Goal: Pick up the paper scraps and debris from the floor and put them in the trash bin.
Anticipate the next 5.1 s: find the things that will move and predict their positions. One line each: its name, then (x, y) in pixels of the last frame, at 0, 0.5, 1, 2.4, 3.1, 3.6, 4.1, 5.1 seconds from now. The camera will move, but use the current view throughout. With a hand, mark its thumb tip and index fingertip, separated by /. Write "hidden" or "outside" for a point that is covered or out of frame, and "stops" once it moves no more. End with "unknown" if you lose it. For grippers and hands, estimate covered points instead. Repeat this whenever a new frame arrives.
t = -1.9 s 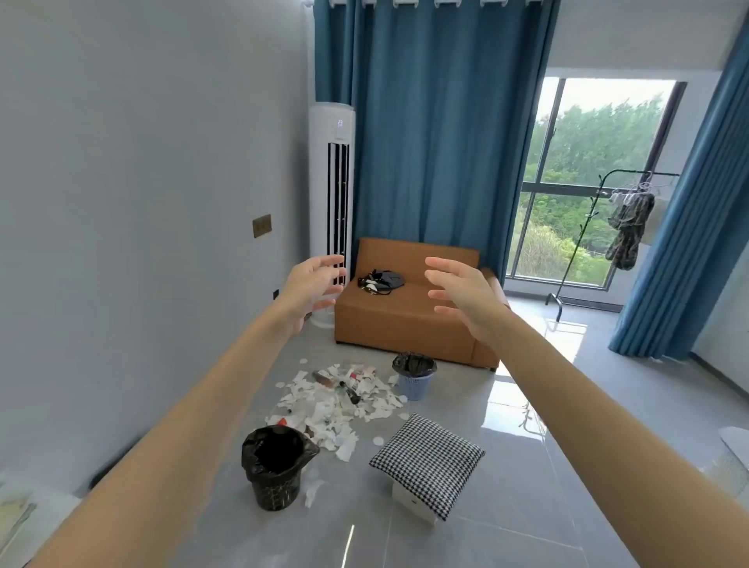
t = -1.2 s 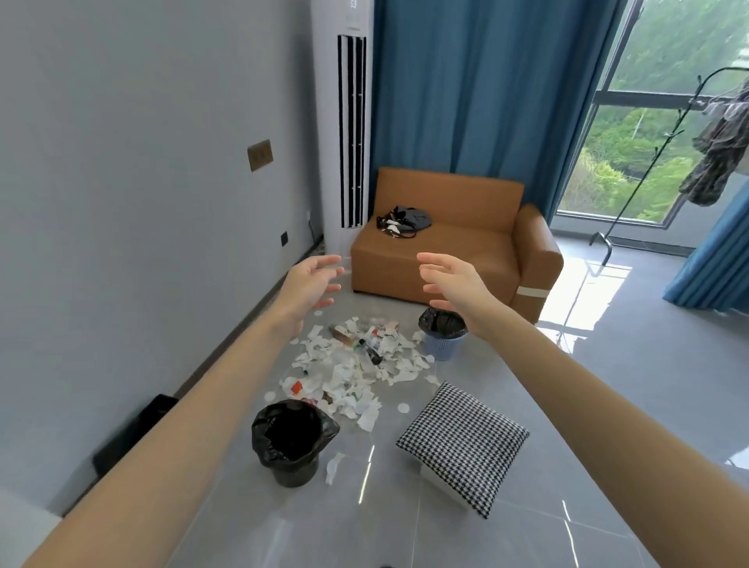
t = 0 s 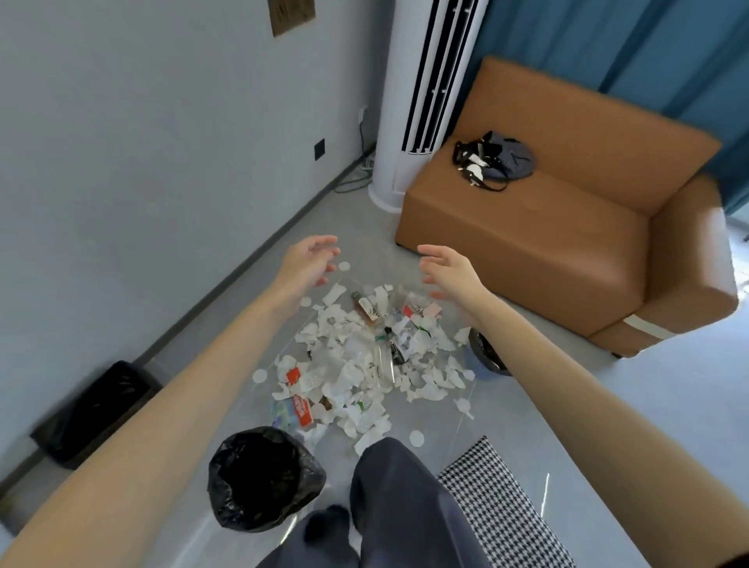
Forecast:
bunch of white tissues, plastic film and discs: hidden hidden (322, 362) (322, 362) (322, 362) (330, 373) (327, 348) (270, 373)
left hand: (326, 252)/(337, 238) (317, 254)/(317, 247) (308, 340)/(308, 332) (319, 391)/(316, 382) (316, 399)/(311, 391) (347, 399)/(326, 391) (343, 411)/(333, 395) (286, 413)/(282, 408)
right hand: (426, 264)/(420, 248) (371, 234)/(362, 230) (341, 320)/(334, 317) (343, 372)/(334, 365) (339, 392)/(324, 374) (341, 373)/(342, 376) (343, 361)/(346, 365) (302, 380)/(305, 377)

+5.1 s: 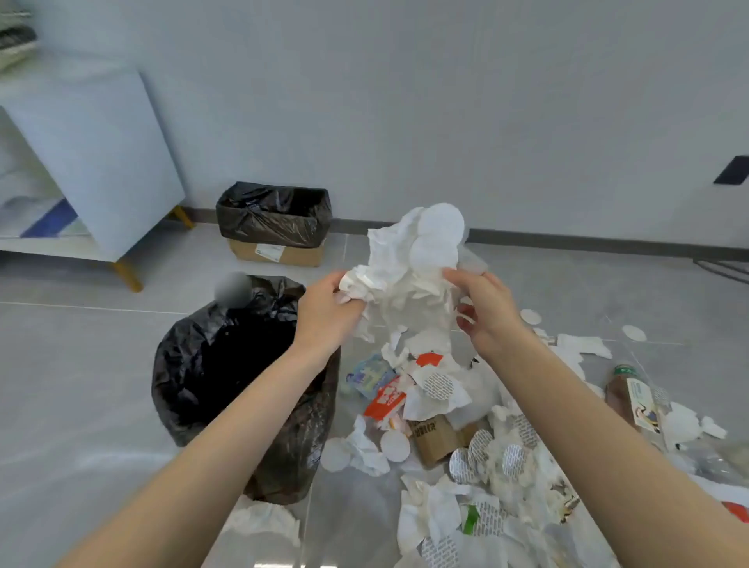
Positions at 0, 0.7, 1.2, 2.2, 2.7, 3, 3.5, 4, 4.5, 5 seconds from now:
bunch of white tissues, plastic film and discs: (410, 269) (265, 394) (265, 394) (265, 394) (265, 394) (265, 394) (265, 394) hidden hidden hidden
small bunch of torn white tissues: hidden hidden (368, 451) (373, 464) (435, 402) (406, 325) (255, 275) (271, 390) stops
left hand: (365, 292)/(369, 280) (271, 341)/(250, 295) (386, 339)/(381, 306) (366, 461)/(351, 440) (391, 412)/(395, 404) (371, 325)/(373, 321) (201, 293)/(200, 283) (255, 331)/(248, 305) (401, 371)/(407, 351) (425, 555)/(420, 488)
right hand: (441, 275)/(452, 272) (335, 324)/(327, 315) (433, 360)/(427, 350) (501, 455)/(494, 449) (478, 396)/(478, 391) (438, 311)/(437, 305) (271, 251)/(274, 247) (325, 324)/(321, 314) (454, 421)/(448, 413) (439, 512)/(438, 472)

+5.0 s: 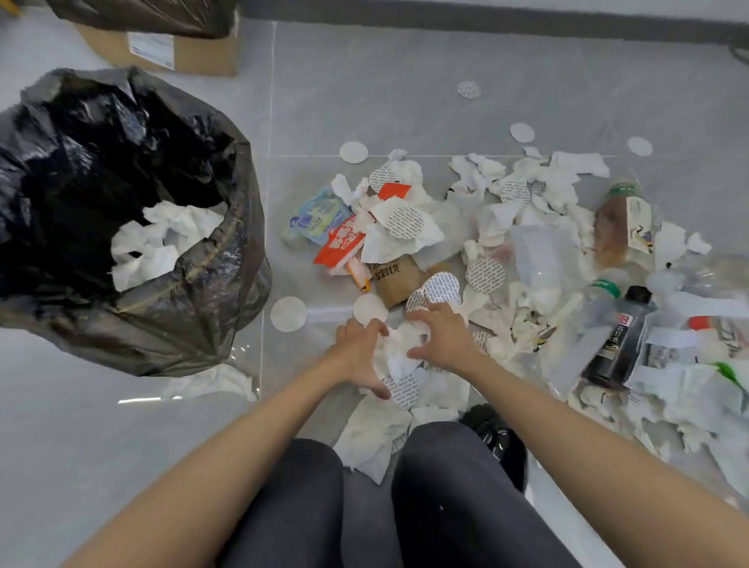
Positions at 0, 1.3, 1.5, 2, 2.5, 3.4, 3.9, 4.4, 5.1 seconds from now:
round trash bin with black liner: (131, 223) (131, 223) (131, 223) (131, 223) (108, 237) (107, 154) (116, 162) stops
large bunch of white paper scraps: (398, 369) (393, 230) (363, 144) (119, 103) (149, 175) stops
single crumpled white tissue: (213, 382) (213, 382) (213, 382) (213, 382) (213, 382) (213, 382) (227, 381) (246, 375) (283, 353)
few round white paper seals: hidden hidden hidden hidden hidden (272, 319) (272, 319) (283, 318) (332, 337)
left hand: (390, 396)/(385, 334) (362, 216)/(361, 207) (301, 116)/(298, 122) outside (176, 205)/(134, 163) (188, 242)/(200, 186) (240, 386)/(229, 341) (223, 370)/(233, 358) (258, 338)/(267, 331)
right hand: (406, 354)/(405, 316) (438, 214)/(443, 202) (410, 113)/(418, 99) (98, 24)/(119, 5) (232, 149)/(213, 129) (309, 221)/(296, 202) (307, 280)/(296, 267) (311, 339)/(281, 310) (329, 343)/(328, 311)

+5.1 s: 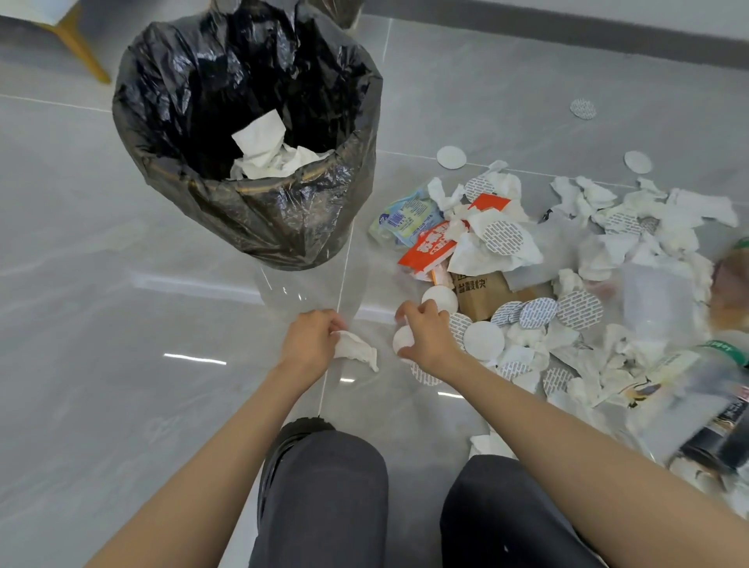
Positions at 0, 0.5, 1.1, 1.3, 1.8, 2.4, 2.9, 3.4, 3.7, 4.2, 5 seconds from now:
single crumpled white tissue: (355, 348) (400, 317) (446, 317) (446, 318) (449, 326) (448, 338) (446, 328) (462, 106) (291, 3) (225, 144) hidden
few round white paper seals: (407, 342) (461, 333) (466, 342) (471, 336) (510, 313) (513, 294) (512, 292) (539, 98) outside hidden hidden
left hand: (333, 328)/(342, 322) (385, 306)/(391, 296) (432, 314)/(435, 305) (435, 313)/(433, 304) (444, 336)/(436, 305) (447, 346)/(448, 313) (442, 325)/(440, 305) (441, 103)/(430, 70) (276, 9)/outside (329, 58)/(323, 9) (422, 376)/(424, 334)
right hand: (398, 347)/(402, 315) (459, 337)/(466, 308) (467, 335)/(472, 325) (471, 333)/(477, 327) (515, 306)/(518, 300) (519, 287)/(521, 280) (518, 286)/(519, 278) (537, 119)/(534, 115) (403, 33)/(400, 19) (440, 109)/(429, 93) (480, 353)/(494, 329)

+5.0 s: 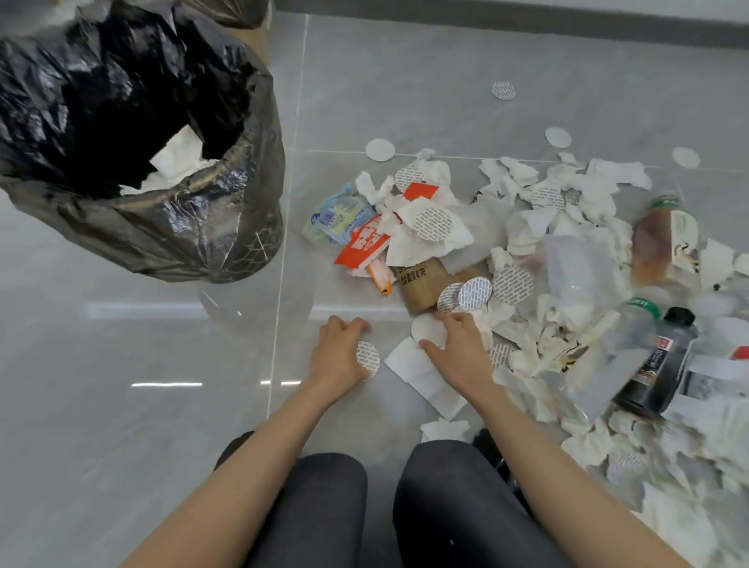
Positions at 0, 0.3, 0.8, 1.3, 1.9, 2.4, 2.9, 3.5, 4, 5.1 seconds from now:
round trash bin with black liner: (143, 143) (143, 143) (143, 143) (143, 143) (143, 143) (143, 143) (143, 143) (152, 147) (204, 122) (200, 129)
round printed paper seal: (365, 358) (363, 360) (382, 326) (413, 378) (382, 301) (220, 60) hidden hidden hidden hidden
long white tissue strip: (421, 377) (421, 377) (421, 377) (438, 399) (381, 321) (210, 83) hidden hidden hidden hidden
bunch of paper seals and tissue scraps: (433, 330) (435, 333) (469, 329) (464, 346) (462, 294) outside (171, 150) hidden hidden hidden
red-orange wrapper with white tissues: (372, 239) (372, 239) (372, 239) (372, 239) (372, 239) (372, 239) (372, 239) (372, 239) (372, 239) (394, 253)
left hand: (369, 371)/(368, 328) (364, 372)/(355, 342) (390, 323)/(386, 312) (416, 384)/(418, 359) (397, 306)/(393, 297) (238, 30)/(228, 25) (117, 88)/(79, 50) (221, 182)/(243, 135) (262, 175)/(286, 132) (367, 275)/(377, 253)
right hand: (423, 340)/(436, 315) (425, 343)/(436, 324) (465, 312)/(458, 315) (448, 358)/(461, 339) (454, 280)/(478, 264) outside (204, 55)/(212, 29) (366, 184)/(354, 164) (413, 220)/(407, 201) (433, 275)/(419, 263)

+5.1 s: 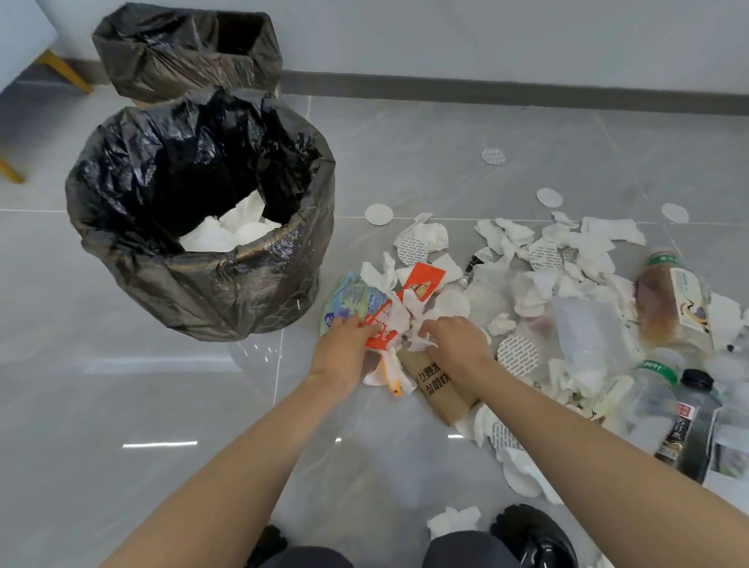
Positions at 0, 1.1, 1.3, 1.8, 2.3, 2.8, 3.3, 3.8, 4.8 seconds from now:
red-orange wrapper with white tissues: (396, 316) (217, 88) (199, 166) (214, 198) stops
light blue plastic packet: (352, 305) (352, 305) (352, 305) (352, 305) (352, 305) (359, 324) (343, 347) (341, 346) (179, 84)
twisted white tissue scrap: hidden (390, 373) (390, 373) (390, 373) (390, 373) (390, 373) (390, 381) (409, 369) (284, 99)
left hand: (368, 343)/(378, 318) (124, 91)/(97, 19) (176, 192)/(158, 149) (270, 172)/(278, 122) (368, 326)/(371, 294) (366, 353)/(361, 321) (370, 388)/(349, 338) (341, 364)/(343, 358) (222, 112)/(213, 105)
right hand: (436, 340)/(420, 327) (253, 15)/outside (238, 132)/(235, 83) (394, 193)/(382, 175) (439, 347)/(419, 323) (428, 366)/(426, 361) (393, 395)/(390, 363) (418, 369)/(396, 360) (277, 116)/(272, 97)

